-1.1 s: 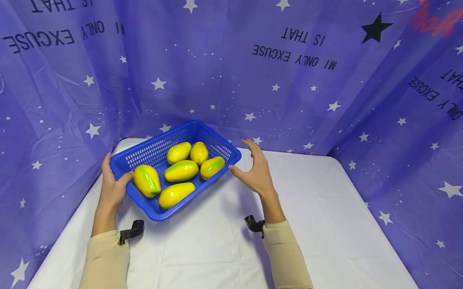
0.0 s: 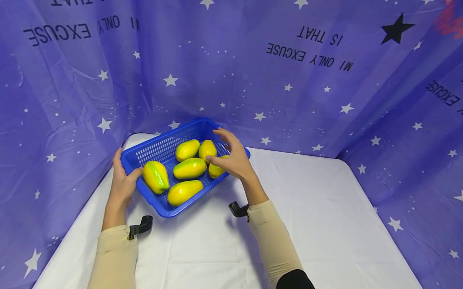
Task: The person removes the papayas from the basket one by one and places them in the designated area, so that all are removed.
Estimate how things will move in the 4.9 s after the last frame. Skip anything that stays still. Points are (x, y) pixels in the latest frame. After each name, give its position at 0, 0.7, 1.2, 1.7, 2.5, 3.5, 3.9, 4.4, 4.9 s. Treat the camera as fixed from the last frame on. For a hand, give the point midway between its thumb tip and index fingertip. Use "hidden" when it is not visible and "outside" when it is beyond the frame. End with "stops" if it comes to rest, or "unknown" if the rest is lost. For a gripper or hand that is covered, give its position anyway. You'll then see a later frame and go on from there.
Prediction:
yellow papaya with green stripe: (156, 177) (156, 177) (156, 177) (156, 177) (156, 177) (157, 180) (157, 177) (156, 166) (172, 152)
right hand: (208, 144) (176, 131) (153, 131) (142, 148) (143, 165) (142, 177) (145, 174) (146, 160) (163, 144)

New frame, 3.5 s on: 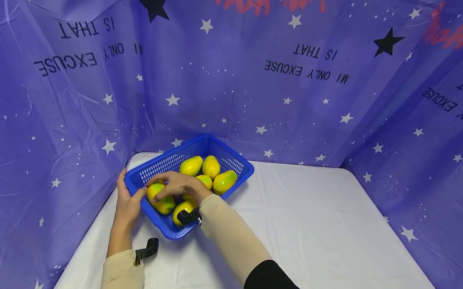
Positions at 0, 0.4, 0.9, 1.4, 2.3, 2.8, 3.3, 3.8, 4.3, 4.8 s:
yellow papaya with green stripe: (161, 197) (161, 194) (159, 183) (176, 168) (211, 159) (233, 155) (254, 155) (267, 162) (274, 172) (275, 180)
right hand: (147, 195) (149, 191) (150, 178) (167, 161) (204, 152) (227, 147) (249, 148) (262, 156) (269, 165) (270, 174)

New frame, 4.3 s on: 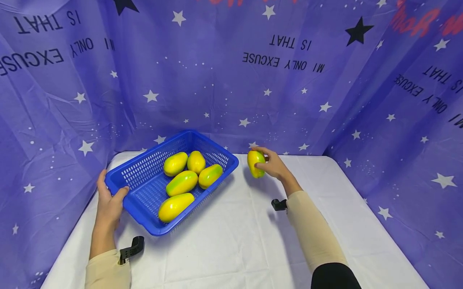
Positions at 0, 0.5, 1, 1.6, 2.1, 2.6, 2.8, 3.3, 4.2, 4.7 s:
right hand: (252, 157) (254, 166) (255, 165) (254, 164) (254, 148) (234, 132) (222, 126) (190, 119) (170, 140) (161, 154)

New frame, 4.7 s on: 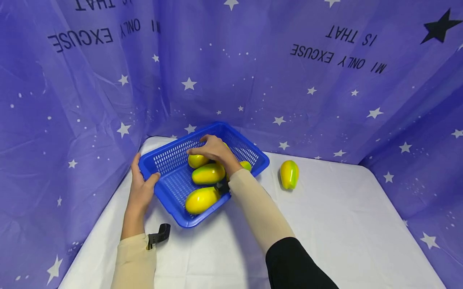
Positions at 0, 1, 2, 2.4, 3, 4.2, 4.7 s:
yellow papaya: (200, 157) (203, 153) (203, 143) (218, 133) (262, 130) (317, 152) (328, 166)
right hand: (193, 145) (194, 150) (196, 139) (212, 129) (257, 128) (312, 151) (323, 166)

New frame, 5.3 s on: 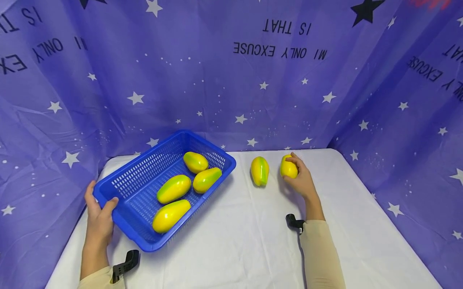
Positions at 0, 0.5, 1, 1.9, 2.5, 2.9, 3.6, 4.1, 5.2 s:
right hand: (285, 169) (283, 173) (282, 173) (287, 169) (294, 165) (287, 160) (232, 128) (186, 123) (180, 162)

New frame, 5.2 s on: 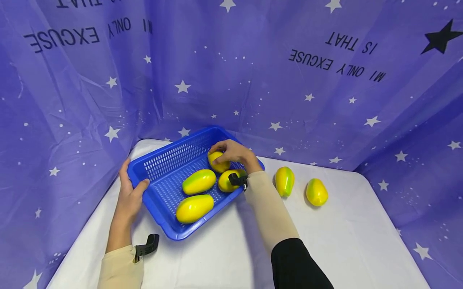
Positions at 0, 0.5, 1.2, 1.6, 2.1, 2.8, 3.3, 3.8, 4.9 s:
yellow papaya: (218, 161) (216, 159) (216, 148) (229, 137) (261, 135) (311, 148) (342, 172) (353, 197) (347, 203)
right hand: (210, 157) (209, 156) (211, 146) (225, 136) (259, 134) (311, 149) (343, 172) (354, 195) (346, 197)

